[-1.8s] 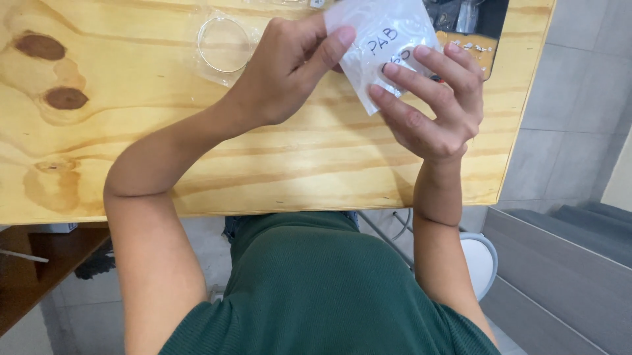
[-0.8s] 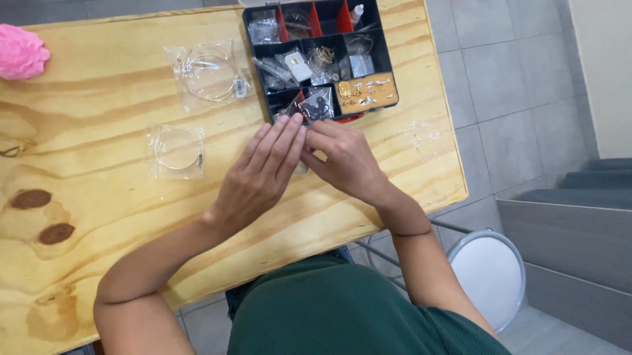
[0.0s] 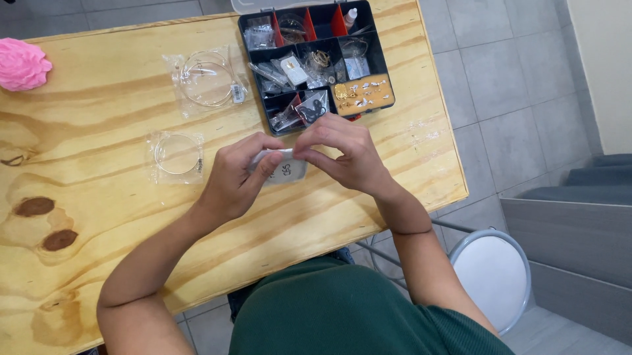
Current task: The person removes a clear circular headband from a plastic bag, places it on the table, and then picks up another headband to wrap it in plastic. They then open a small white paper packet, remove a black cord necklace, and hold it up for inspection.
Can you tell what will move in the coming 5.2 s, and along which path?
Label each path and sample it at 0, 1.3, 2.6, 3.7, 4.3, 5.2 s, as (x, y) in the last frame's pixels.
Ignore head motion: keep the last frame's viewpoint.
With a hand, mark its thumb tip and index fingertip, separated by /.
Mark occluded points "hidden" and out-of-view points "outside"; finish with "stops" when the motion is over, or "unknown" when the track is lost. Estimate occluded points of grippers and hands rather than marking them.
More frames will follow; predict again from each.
small white labelled packet: (279, 167) (274, 176) (275, 191) (294, 183) (291, 192) (281, 188)
black cord loop with silver plate: hidden hidden hidden hidden (353, 98) (299, 171)
left hand: (276, 151)/(287, 152) (278, 150)/(280, 156) (285, 175)/(288, 169) (289, 181)/(288, 168) (289, 194)/(288, 174) (268, 171)/(285, 180)
right hand: (291, 154)/(289, 150) (294, 180)/(296, 181) (308, 212)/(304, 214) (300, 184)/(297, 176) (380, 94)/(373, 100) (321, 177)/(315, 169)

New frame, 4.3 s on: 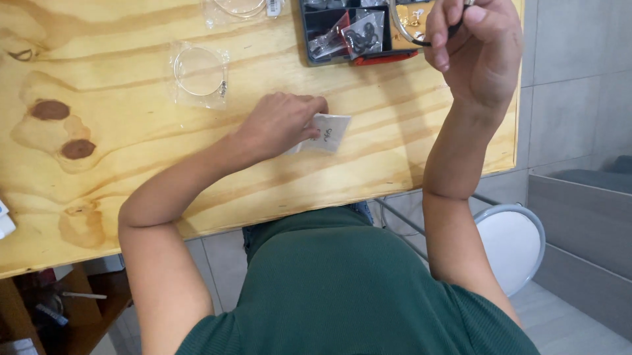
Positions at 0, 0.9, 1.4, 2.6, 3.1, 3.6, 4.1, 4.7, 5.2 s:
black cord loop with silver plate: (425, 20) (343, 106) (347, 125) (335, 96) (333, 77) (362, 71) (343, 82) (336, 86) (346, 74)
left hand: (318, 134)/(321, 112) (311, 98)/(327, 114) (333, 118)/(327, 141) (318, 78)/(330, 117) (266, 56)/(302, 67) (327, 73)/(287, 73) (338, 85)/(327, 77) (332, 80)/(326, 76) (322, 71)/(311, 54)
right hand: (464, 16)/(451, 25) (366, 118)/(359, 108) (358, 122)/(357, 135) (347, 84)/(352, 112) (396, 64)/(384, 84) (376, 51)/(380, 62) (358, 74)/(378, 69) (343, 91)/(357, 52) (366, 65)/(380, 58)

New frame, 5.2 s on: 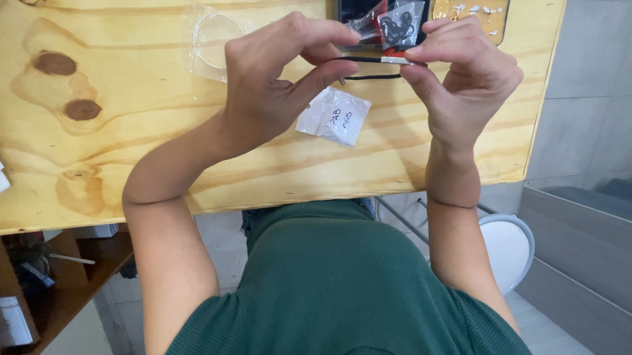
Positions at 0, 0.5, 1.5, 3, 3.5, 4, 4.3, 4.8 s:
black cord loop with silver plate: (380, 67) (367, 80) (349, 109) hidden hidden outside outside outside
left hand: (356, 62)/(349, 41) (359, 75)/(365, 63) (360, 105)/(361, 94) (369, 193)/(345, 188) (368, 189)/(344, 187) (366, 186)/(339, 184) stops
right hand: (401, 60)/(417, 55) (364, 82)/(381, 70) (370, 112)/(360, 107) unknown

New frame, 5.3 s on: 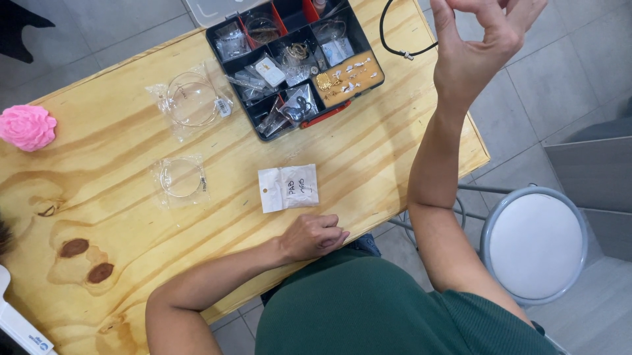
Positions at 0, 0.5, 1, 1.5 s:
black cord loop with silver plate: (412, 24) (331, 130) (288, 174) (280, 161)
left hand: (346, 235)/(323, 242) (288, 185)/(271, 168) (263, 179)/(272, 160) (267, 164)/(267, 157)
right hand: outside/(446, 4) (351, 104)/(365, 99) (302, 151)/(301, 151) (293, 152)/(293, 149)

